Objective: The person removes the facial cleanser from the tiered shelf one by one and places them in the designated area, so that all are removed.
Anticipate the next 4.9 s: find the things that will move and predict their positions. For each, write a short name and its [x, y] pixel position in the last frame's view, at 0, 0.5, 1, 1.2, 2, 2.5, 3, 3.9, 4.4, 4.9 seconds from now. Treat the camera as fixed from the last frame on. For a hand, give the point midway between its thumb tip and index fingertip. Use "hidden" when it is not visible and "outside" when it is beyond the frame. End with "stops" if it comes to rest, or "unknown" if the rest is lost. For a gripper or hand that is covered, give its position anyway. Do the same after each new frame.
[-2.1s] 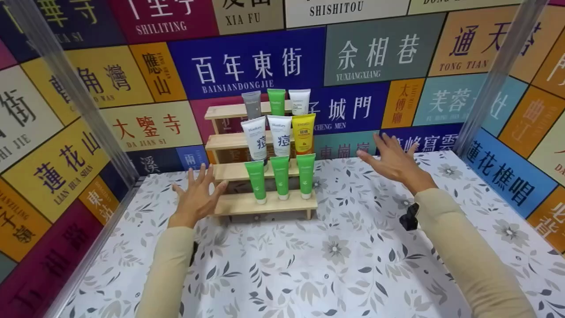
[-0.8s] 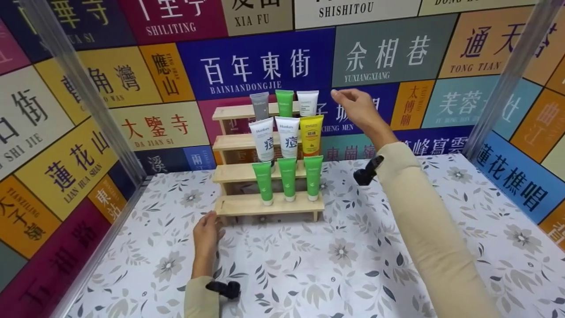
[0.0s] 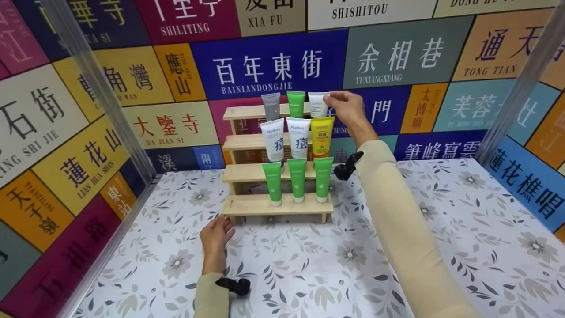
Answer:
white and dark green cleanser tube: [319, 105] [320, 105] [344, 97] [356, 98] [363, 148] [357, 168] [353, 186] [352, 197] stops
right hand: [332, 92] [333, 94] [357, 78] [368, 77] [376, 122] [367, 145] [362, 165] [361, 176] [362, 182] [367, 172]

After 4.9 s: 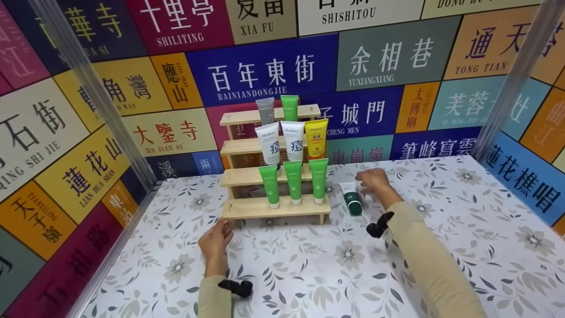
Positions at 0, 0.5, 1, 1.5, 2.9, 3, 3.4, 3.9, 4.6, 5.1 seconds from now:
light green cleanser tube: [290, 109] [290, 109] [290, 109] [290, 109] [299, 106] [305, 104] [334, 104] [367, 119] [368, 158] [371, 184]
right hand: [363, 172] [354, 128] [333, 99] [316, 91] [309, 91] [315, 87] [346, 81] [379, 93] [380, 132] [382, 158]

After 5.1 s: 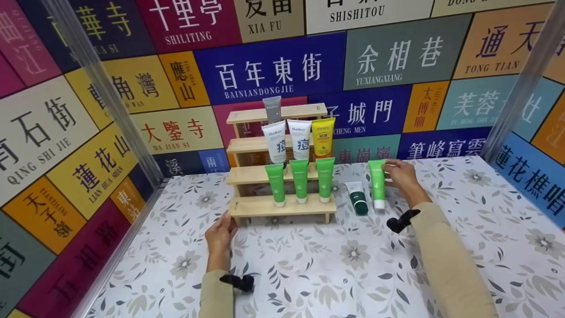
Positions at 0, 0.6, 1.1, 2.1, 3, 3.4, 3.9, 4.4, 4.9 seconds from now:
light green cleanser tube: [378, 184] [372, 197] stops
right hand: [388, 158] [382, 174] [377, 178] [379, 171] [344, 94] [324, 83] [301, 89] [288, 96] [282, 97]

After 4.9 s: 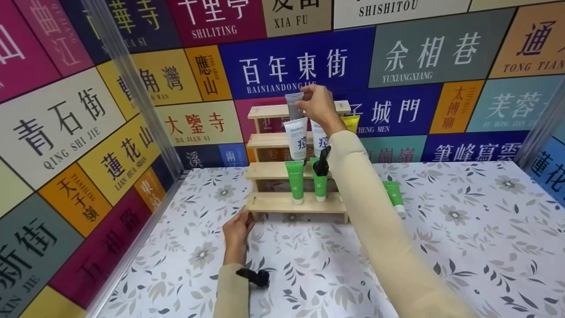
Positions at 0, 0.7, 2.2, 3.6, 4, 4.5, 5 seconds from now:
gray cleanser tube: [295, 106] [302, 85] [380, 129] [419, 183] [416, 196] [413, 203] [414, 203]
right hand: [305, 93] [314, 67] [398, 96] [428, 156] [424, 169] [419, 179] [417, 183]

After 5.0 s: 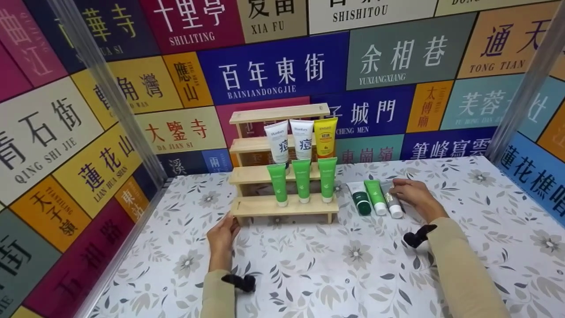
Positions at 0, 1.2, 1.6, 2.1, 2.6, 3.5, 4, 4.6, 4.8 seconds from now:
yellow cleanser tube: [325, 138] [325, 138] [325, 138] [325, 138] [325, 138] [325, 138] [325, 138] [345, 141] [359, 142]
right hand: [396, 181] [390, 169] [378, 147] [367, 132] [349, 125] [334, 127] [333, 130] [354, 127] [368, 128]

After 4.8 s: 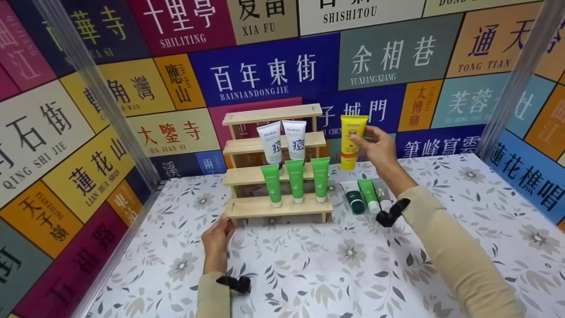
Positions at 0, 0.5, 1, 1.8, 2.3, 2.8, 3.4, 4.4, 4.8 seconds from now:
yellow cleanser tube: [351, 141] [384, 152] [402, 168] [403, 189] stops
right hand: [359, 128] [393, 135] [411, 149] [413, 172] [411, 174] [408, 177] [381, 147] [321, 129] [312, 127]

